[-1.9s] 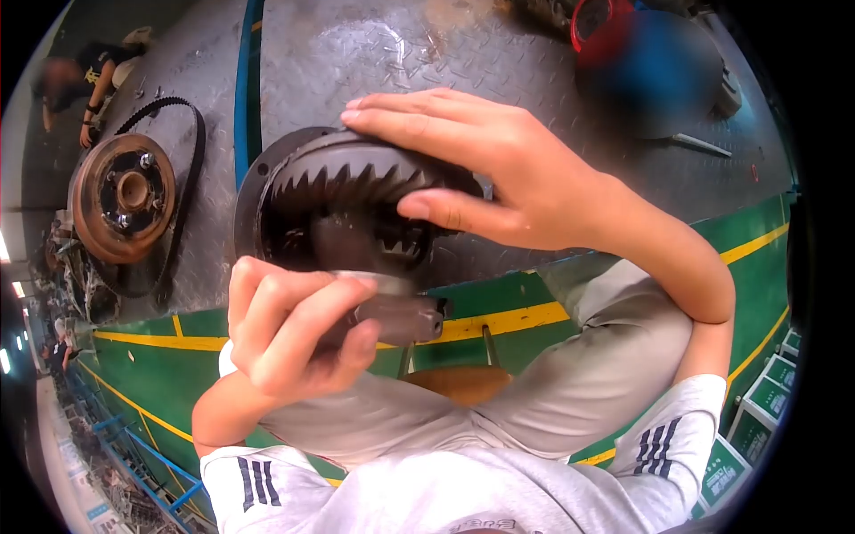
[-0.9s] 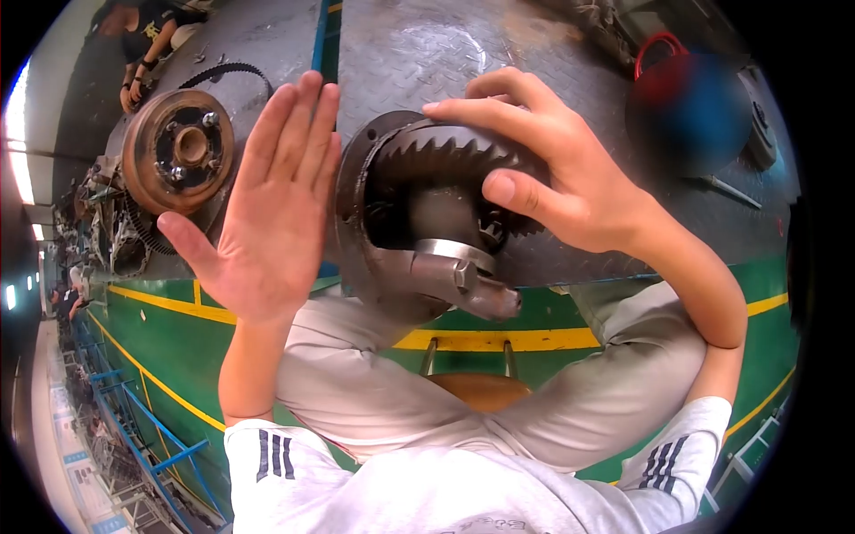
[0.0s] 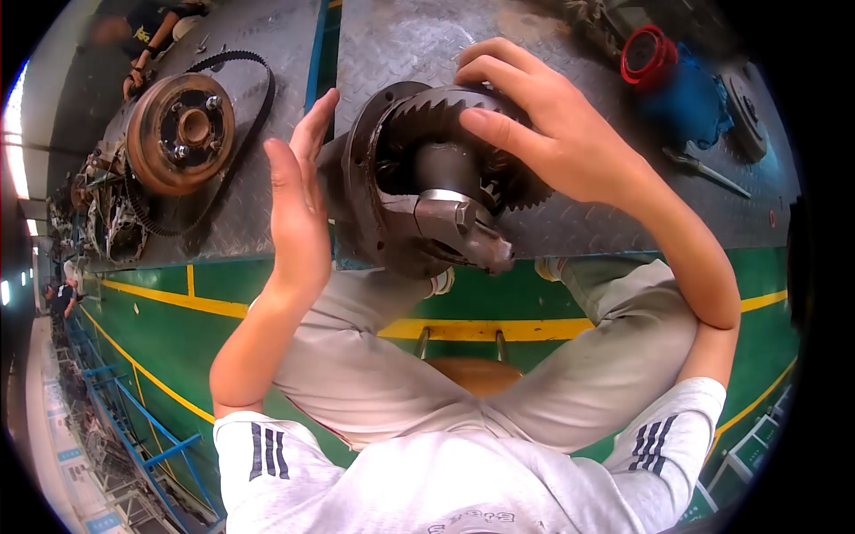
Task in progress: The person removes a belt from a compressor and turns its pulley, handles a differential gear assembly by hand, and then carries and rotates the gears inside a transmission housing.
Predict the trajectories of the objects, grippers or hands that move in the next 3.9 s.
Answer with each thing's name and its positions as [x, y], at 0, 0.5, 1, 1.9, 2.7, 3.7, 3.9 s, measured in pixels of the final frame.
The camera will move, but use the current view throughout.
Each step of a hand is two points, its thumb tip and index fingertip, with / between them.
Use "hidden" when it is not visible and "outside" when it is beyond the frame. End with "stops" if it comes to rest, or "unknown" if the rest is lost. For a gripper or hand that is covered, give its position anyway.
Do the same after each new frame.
dark metal differential gear assembly: [425, 180] [438, 115] [441, 54] [452, 19] stops
left hand: [254, 136]/[339, 93] [351, 97]/[363, 77] [372, 16]/[369, 32] outside outside outside outside
right hand: [467, 121]/[466, 84] [467, 30]/[466, 35] [517, 31]/[520, 23] [524, 9]/outside [520, 12]/outside [498, 15]/outside [503, 18]/[505, 1]

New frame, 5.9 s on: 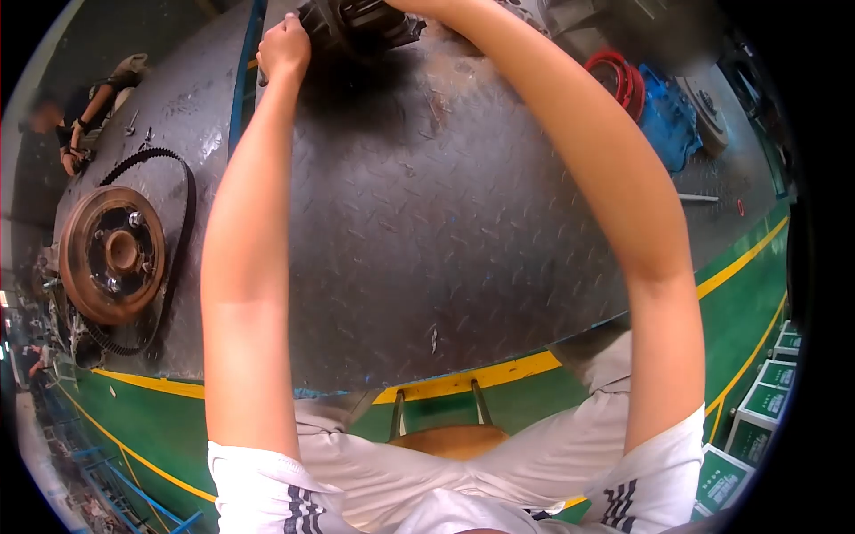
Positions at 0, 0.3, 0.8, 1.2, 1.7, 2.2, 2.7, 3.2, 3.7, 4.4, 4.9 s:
dark metal differential gear assembly: hidden [348, 19] [361, 16] [350, 41] [348, 60] [331, 93] [336, 76] [350, 49] [356, 18] [336, 6] [310, 0]

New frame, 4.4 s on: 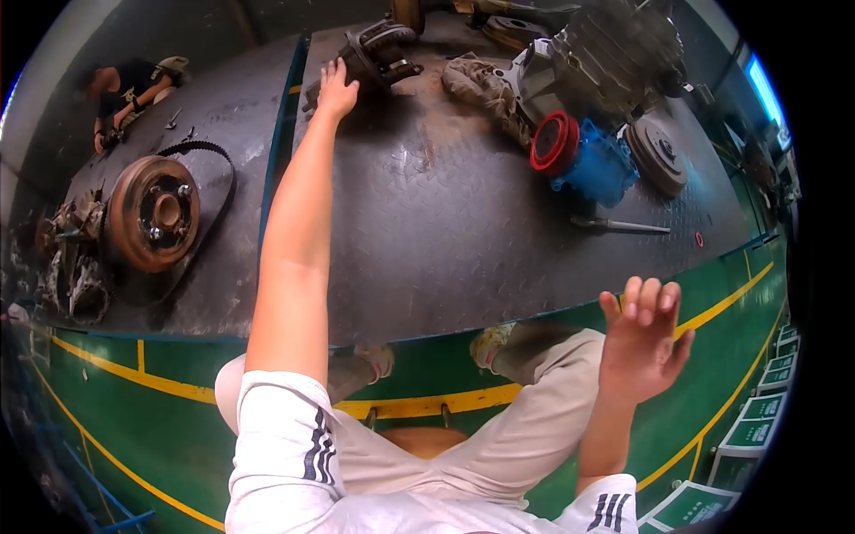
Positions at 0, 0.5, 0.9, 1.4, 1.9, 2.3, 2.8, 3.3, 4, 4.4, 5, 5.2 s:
dark metal differential gear assembly: [367, 63] [348, 53] [329, 53] [323, 54] [323, 56] [323, 56] [323, 56] [323, 56] [323, 56] [323, 56] hidden hidden
left hand: [353, 79]/[340, 56] [331, 92]/[306, 57] [334, 86]/[297, 69] [343, 103]/[316, 73] [216, 305]/[209, 270] [161, 498]/[149, 481] unknown
right hand: [693, 333]/[666, 311] [645, 308]/[619, 294] [612, 293]/[585, 288] [556, 302]/[544, 291] [550, 308]/[539, 302] [543, 424]/[529, 403] [444, 424]/[441, 410] [49, 417]/[58, 400] [41, 330]/[46, 318] [29, 328]/[31, 319] [22, 327]/[25, 321] [29, 304]/[33, 301]

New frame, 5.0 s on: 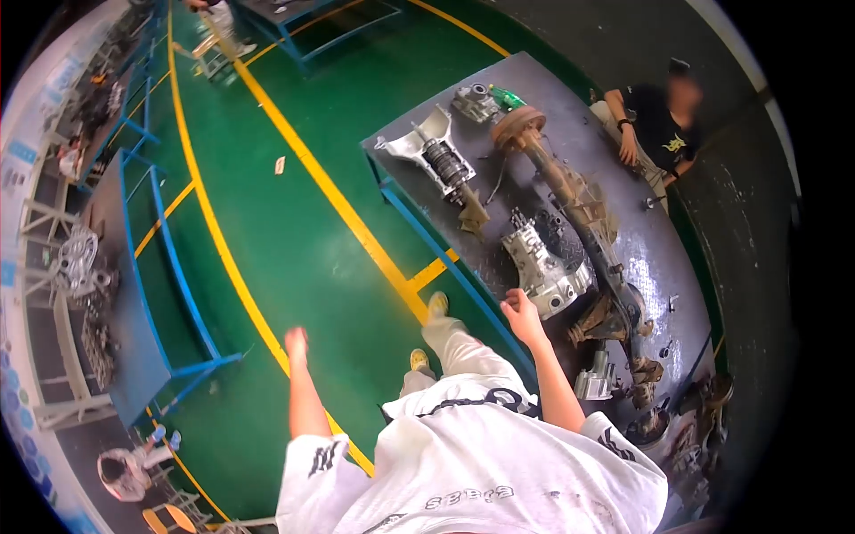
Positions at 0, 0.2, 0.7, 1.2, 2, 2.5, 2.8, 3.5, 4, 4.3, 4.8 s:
silver transmission housing with gear shaft: [441, 160] [441, 160] [441, 160] [433, 170] [431, 159] [433, 155] [433, 154] [432, 153] [426, 169] [424, 210] [402, 340]
left hand: [300, 329]/[304, 335] [316, 214]/[320, 219] [369, 141]/[372, 152] [389, 151]/[390, 156] [389, 157]/[386, 157] [390, 154]/[391, 152] [389, 155]/[389, 154] [389, 155]/[388, 149] [382, 157]/[383, 151] [390, 176]/[393, 168] [408, 280]/[417, 275]
right hand: [503, 302]/[509, 292] [492, 228]/[495, 229] [477, 170]/[471, 182] [466, 187]/[466, 197] [468, 168]/[463, 180] [472, 167]/[470, 184] [471, 163]/[469, 179] [473, 167]/[471, 184] [463, 193]/[455, 209] [451, 251]/[442, 261] [390, 383]/[378, 375]

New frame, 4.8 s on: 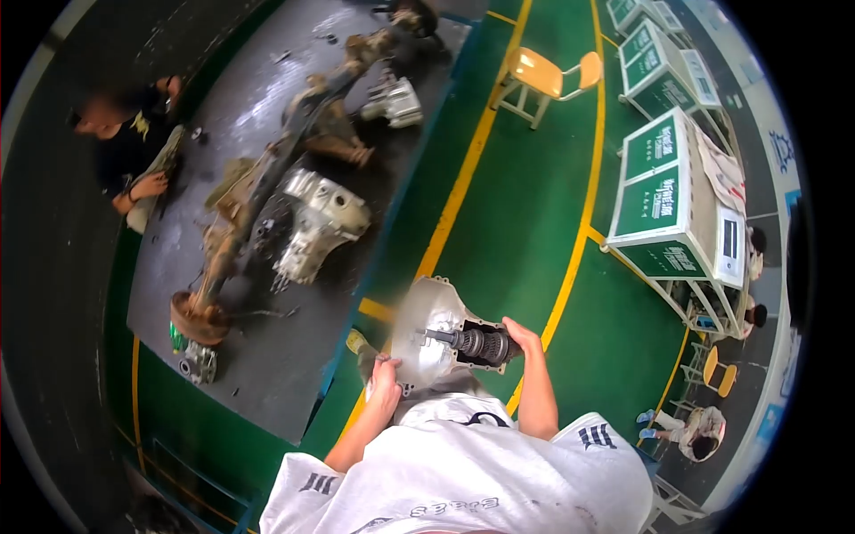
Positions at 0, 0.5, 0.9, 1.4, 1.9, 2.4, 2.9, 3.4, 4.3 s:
silver transmission housing with gear shaft: [457, 340] [544, 267] [563, 166] [529, 46] outside [460, 1] [462, 3] [461, 2] outside
left hand: [397, 361]/[388, 354] [497, 254]/[487, 247] [519, 152]/[511, 146] [504, 54]/[497, 57] [477, 12]/[475, 17] [473, 15]/[472, 20] [473, 17]/[473, 22] [471, 17]/[469, 23] outside
right hand: [501, 319]/[497, 330] [580, 275]/[568, 288] [594, 178]/[586, 190] [546, 37]/[549, 50] outside outside outside outside outside

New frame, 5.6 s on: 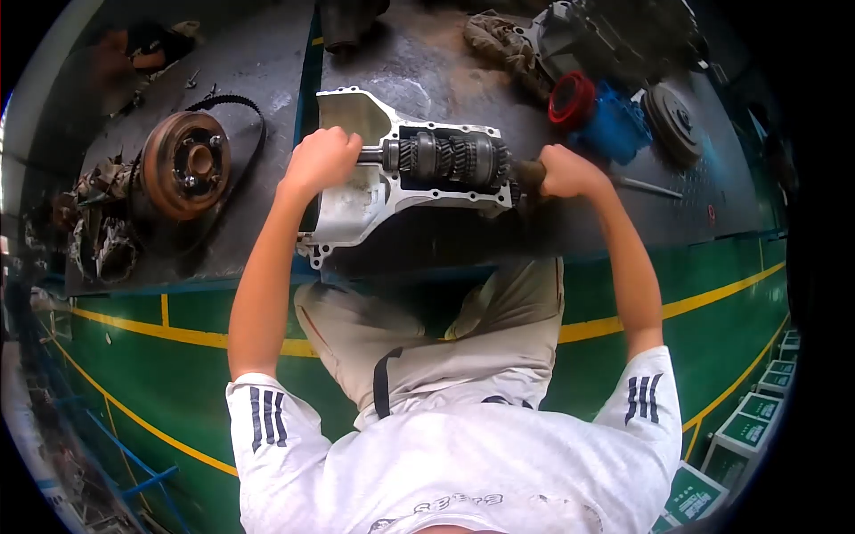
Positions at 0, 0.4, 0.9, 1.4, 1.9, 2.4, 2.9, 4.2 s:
silver transmission housing with gear shaft: [407, 167] [410, 171] [436, 163] [381, 178] [421, 178] [415, 178] [417, 174] [410, 178]
left hand: [351, 140]/[339, 154] [355, 145]/[339, 163] [160, 406]/[267, 414] [255, 353]/[392, 278] [352, 174]/[330, 133] [368, 144]/[344, 167] [369, 145]/[344, 180] [363, 143]/[355, 180]
right hand: [547, 183]/[547, 174] [542, 168]/[542, 160] [544, 171]/[545, 164] [546, 182]/[548, 173] [540, 181]/[537, 161] [535, 186]/[522, 149] [498, 183]/[477, 130] [556, 172]/[546, 148]

